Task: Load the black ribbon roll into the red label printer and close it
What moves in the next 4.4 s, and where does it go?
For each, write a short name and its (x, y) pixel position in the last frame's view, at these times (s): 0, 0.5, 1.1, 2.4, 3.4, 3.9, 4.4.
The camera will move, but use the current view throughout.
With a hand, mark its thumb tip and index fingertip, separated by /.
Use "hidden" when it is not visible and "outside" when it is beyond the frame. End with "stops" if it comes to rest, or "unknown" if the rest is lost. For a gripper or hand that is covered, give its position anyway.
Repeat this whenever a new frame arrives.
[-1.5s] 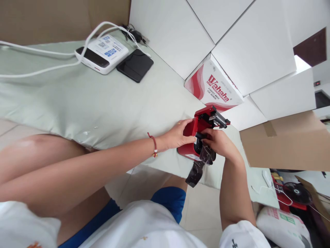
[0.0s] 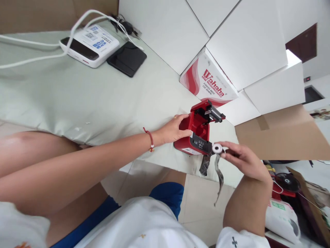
black ribbon roll: (219, 149) (201, 136) (201, 144) (201, 144) (202, 137) (215, 134) (196, 166)
left hand: (192, 132)/(192, 116) (192, 133)/(192, 118) (192, 133)/(192, 118) (190, 133)/(197, 128) (191, 134)/(191, 114) stops
right hand: (220, 154)/(212, 146) (201, 130)/(193, 127) (206, 121)/(202, 121) (209, 138)/(202, 133) (202, 130)/(197, 126) (217, 139)/(216, 132) (208, 148)/(206, 144)

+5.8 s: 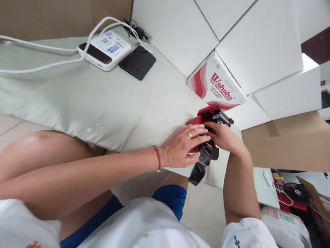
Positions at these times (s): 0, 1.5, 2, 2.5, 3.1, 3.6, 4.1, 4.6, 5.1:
black ribbon roll: (207, 140) (208, 149) (208, 149) (204, 150) (206, 145) (206, 140) (232, 157) (212, 167) (211, 172)
black ribbon roll: (197, 174) (197, 174) (197, 174) (197, 174) (197, 174) (197, 174) (197, 174) (197, 174) (226, 154)
left hand: (199, 153)/(211, 140) (191, 134)/(206, 135) (189, 136)/(206, 136) (200, 137)/(201, 116) (199, 138)/(200, 117) (200, 136)/(199, 120) (187, 125)/(189, 127) (193, 126)/(182, 133) (190, 126)/(185, 132)
right hand: (207, 133)/(200, 129) (214, 142)/(209, 135) (214, 144)/(209, 138) (209, 159)/(206, 151) (219, 156)/(212, 153) (205, 138)/(199, 133) (237, 158)/(235, 153) (212, 155)/(209, 153) (227, 160)/(220, 153)

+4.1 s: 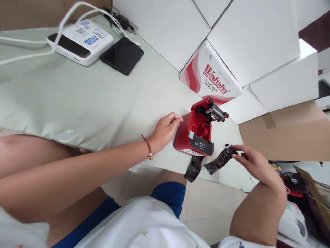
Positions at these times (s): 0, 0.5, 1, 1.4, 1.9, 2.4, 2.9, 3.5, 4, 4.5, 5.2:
black ribbon roll: (227, 152) (208, 163) (206, 168) stops
black ribbon roll: (193, 169) (193, 169) (220, 150) (201, 132) (201, 136) (204, 146) (204, 146) (204, 146) (201, 148) (203, 146) (199, 132)
left hand: (179, 122)/(182, 124) (185, 122)/(174, 130) (183, 123)/(178, 129) (182, 124)/(179, 128) (183, 125)/(180, 130) (182, 127)/(183, 131) (192, 127)/(200, 124) (190, 132)/(197, 131) (189, 133)/(196, 111) (193, 134)/(193, 112) (193, 133)/(191, 116)
right hand: (232, 153)/(230, 147) (208, 151)/(205, 149) (221, 155)/(214, 149) (203, 131)/(197, 129) (199, 130)/(193, 131) (219, 117)/(218, 108) (212, 142)/(206, 132) (212, 141)/(205, 135) (206, 154)/(201, 146) (215, 141)/(208, 140) (204, 133)/(201, 127)

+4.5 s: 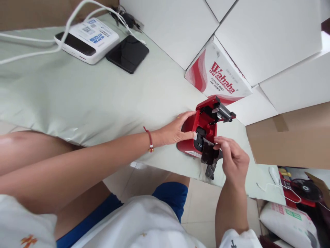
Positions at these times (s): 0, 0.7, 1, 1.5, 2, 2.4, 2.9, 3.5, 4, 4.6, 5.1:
black ribbon roll: (210, 172) (210, 172) (210, 172) (210, 172) (235, 174) (206, 132) (205, 142) (206, 147) (208, 153) (207, 147) (207, 147)
black ribbon roll: (207, 148) (202, 133) (246, 146) (196, 173) stops
left hand: (196, 135)/(197, 112) (196, 134)/(195, 117) (197, 134)/(194, 118) (196, 134)/(194, 119) (196, 134)/(194, 119) (196, 134)/(194, 120) (194, 156)/(210, 153) (197, 161)/(207, 164) (194, 150)/(212, 148) (186, 132)/(207, 125) (182, 133)/(208, 123)
right hand: (220, 144)/(212, 142) (208, 134)/(205, 128) (245, 152)/(243, 143) (219, 150)/(217, 145) (237, 176)/(230, 163) (210, 133)/(207, 126) (203, 135)/(197, 136) (224, 117)/(223, 109) (216, 141)/(209, 134) (215, 141)/(208, 134) (217, 146)/(212, 135)

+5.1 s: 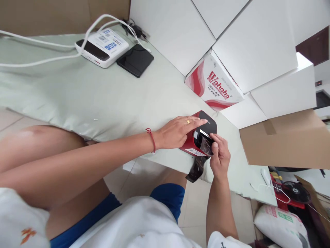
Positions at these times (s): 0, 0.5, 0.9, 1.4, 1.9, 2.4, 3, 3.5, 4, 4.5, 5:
black ribbon roll: (206, 145) (206, 145) (206, 145) (204, 146) (204, 138) (212, 131) (210, 166) (207, 170) stops
black ribbon roll: (196, 169) (196, 169) (196, 169) (196, 169) (196, 169) (196, 169) (196, 169) (225, 153) (205, 135) (206, 139) (207, 147)
left hand: (183, 132)/(208, 123) (186, 128)/(199, 131) (193, 131)/(204, 120) (193, 132)/(198, 109) (195, 133)/(196, 116) (195, 133)/(195, 118) (195, 133)/(195, 118) (195, 133)/(195, 119) (196, 134)/(195, 121) (196, 133)/(196, 121) (196, 133)/(196, 114)
right hand: (214, 144)/(210, 134) (215, 144)/(211, 138) (213, 156)/(215, 141) (211, 159)/(205, 151) (204, 133)/(200, 127) (215, 139)/(214, 131) (212, 153)/(209, 148) (225, 158)/(217, 150) (205, 134)/(197, 132) (206, 131)/(201, 129) (226, 124)/(220, 118)

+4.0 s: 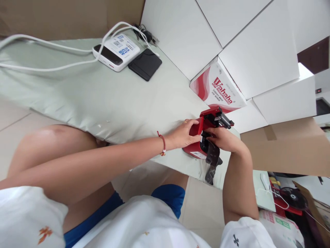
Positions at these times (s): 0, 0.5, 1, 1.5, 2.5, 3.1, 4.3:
black ribbon roll: (209, 139) (210, 143) (211, 151) (211, 151) (211, 151) (208, 151) (205, 138)
left hand: (200, 137)/(200, 125) (201, 137)/(200, 125) (201, 137)/(201, 118) (204, 134)/(207, 137) (196, 136)/(203, 122) (202, 137)/(198, 115) (200, 138)/(197, 121)
right hand: (209, 138)/(201, 135) (210, 136)/(205, 133) (230, 130)/(224, 123) (221, 144)/(211, 140) (217, 131)/(213, 124) (224, 162)/(212, 152) (210, 140)/(205, 134)

